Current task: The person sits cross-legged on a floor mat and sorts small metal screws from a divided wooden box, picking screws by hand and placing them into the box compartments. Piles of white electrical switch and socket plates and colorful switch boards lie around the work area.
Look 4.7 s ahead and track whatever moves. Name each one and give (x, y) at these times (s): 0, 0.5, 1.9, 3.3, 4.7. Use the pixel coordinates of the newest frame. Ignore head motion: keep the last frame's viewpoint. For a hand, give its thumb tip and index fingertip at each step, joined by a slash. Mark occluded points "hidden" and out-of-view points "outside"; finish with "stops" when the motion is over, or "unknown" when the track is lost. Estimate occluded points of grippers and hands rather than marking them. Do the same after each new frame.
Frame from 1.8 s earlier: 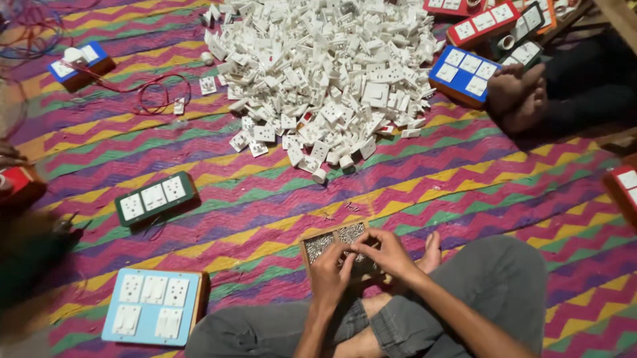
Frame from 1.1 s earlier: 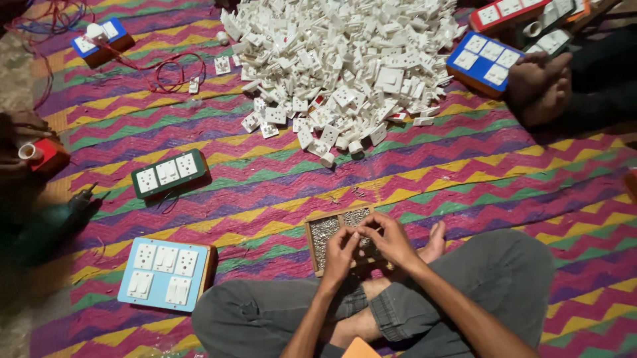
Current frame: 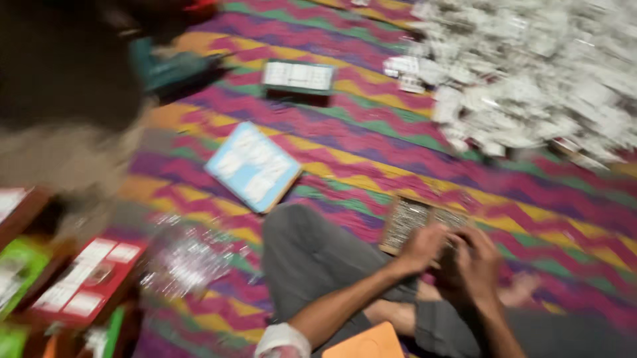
small metal screw: (439, 243) (420, 248) (400, 242) (393, 266) (401, 267)
left hand: (445, 230)/(446, 239) (417, 243)/(418, 244) (398, 239)/(397, 250) (389, 260)/(387, 279) (399, 260)/(396, 278)
right hand: (459, 239)/(457, 233) (429, 256)/(431, 251) (400, 251)/(398, 251) (397, 274)/(392, 272) (404, 273)/(402, 270)

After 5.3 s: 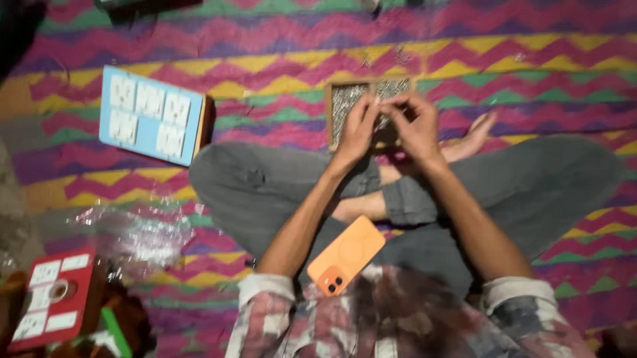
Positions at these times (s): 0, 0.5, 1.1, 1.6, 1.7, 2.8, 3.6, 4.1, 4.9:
small metal screw: (379, 102) (375, 110) (362, 120) (355, 114) (356, 115) hidden hidden hidden hidden
left hand: (376, 104)/(381, 113) (369, 104)/(373, 117) (357, 105)/(363, 128) (349, 101)/(355, 117) (349, 101)/(356, 117) (266, 93)/(279, 110) (283, 90)/(291, 110) (364, 124)/(358, 115) (353, 124)/(344, 117)
right hand: (384, 107)/(385, 105) (378, 111)/(381, 107) (366, 124)/(371, 120) (364, 117)/(368, 111) (363, 120)/(368, 113) (396, 125)/(391, 104) (388, 132)/(381, 112) (384, 125)/(370, 127) (371, 127)/(372, 118)

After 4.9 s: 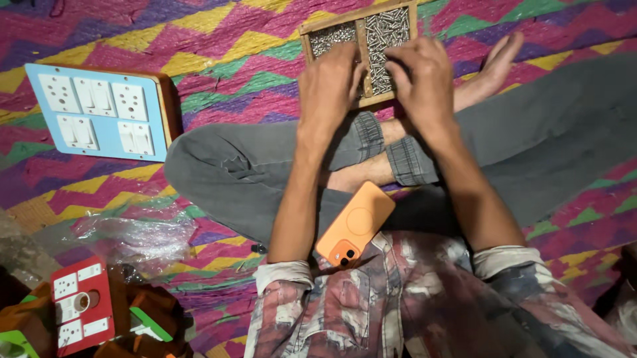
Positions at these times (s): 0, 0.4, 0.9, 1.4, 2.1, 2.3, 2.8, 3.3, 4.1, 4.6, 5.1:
small metal screw: hidden hidden hidden hidden outside outside (388, 51) (389, 51) (382, 49) stops
left hand: (366, 62)/(353, 55) (367, 79)/(363, 64) (370, 76)/(368, 75) (362, 49)/(354, 42) (363, 55)/(355, 49) (369, 54)/(360, 47) (388, 68)/(385, 57) (383, 59)/(385, 50) (377, 48)/(380, 61) (377, 47)/(381, 59) (378, 55)/(380, 65)
right hand: (389, 62)/(390, 49) (387, 80)/(380, 70) (387, 78)/(382, 70) outside outside outside (394, 51)/(391, 48) (398, 54)/(396, 48) (388, 56)/(383, 48) (388, 50)/(378, 38) (384, 58)/(380, 48)

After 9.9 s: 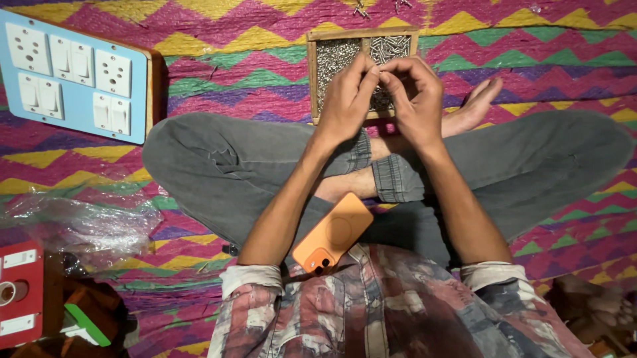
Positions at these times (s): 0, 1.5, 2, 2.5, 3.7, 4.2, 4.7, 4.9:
left hand: (374, 65)/(371, 75) (323, 47)/(331, 78) (372, 75)/(370, 85) (339, 53)/(328, 77) (345, 58)/(332, 76) (341, 57)/(331, 76) (346, 57)/(337, 65) (355, 59)/(343, 65)
right hand: (382, 73)/(384, 69) (371, 84)/(370, 73) (376, 88)/(377, 81) (396, 85)/(398, 79) (384, 85)/(392, 82) (424, 17)/(427, 13) (407, 11)/(415, 5) outside

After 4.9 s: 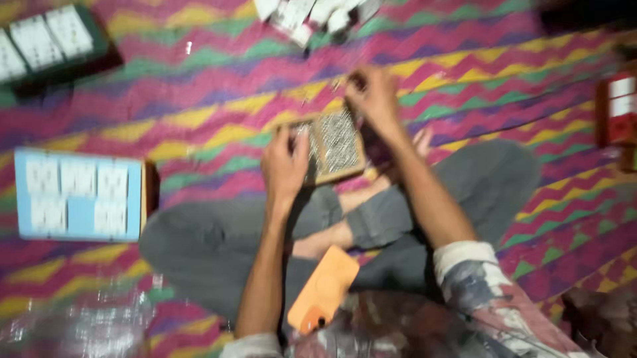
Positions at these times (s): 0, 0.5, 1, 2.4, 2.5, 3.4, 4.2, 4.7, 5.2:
small metal screw: hidden (346, 157) (338, 155) (329, 152) (331, 156) (333, 158) (335, 159) (333, 165) (336, 160)
left hand: (305, 133)/(298, 138) (349, 166)/(350, 154) (331, 156)/(332, 154) (317, 148)/(327, 165) (324, 154)/(330, 165) (326, 155)/(331, 166) (328, 152)/(332, 177) (324, 154)/(331, 183) (330, 157)/(338, 172)
right hand: (350, 82)/(348, 77) (352, 155)/(349, 153) (342, 156)/(339, 154) (338, 159)/(340, 150) (338, 161)/(340, 152) (339, 166)/(341, 157) (341, 165)/(341, 159) (337, 169)/(340, 161) (338, 164)/(344, 152)

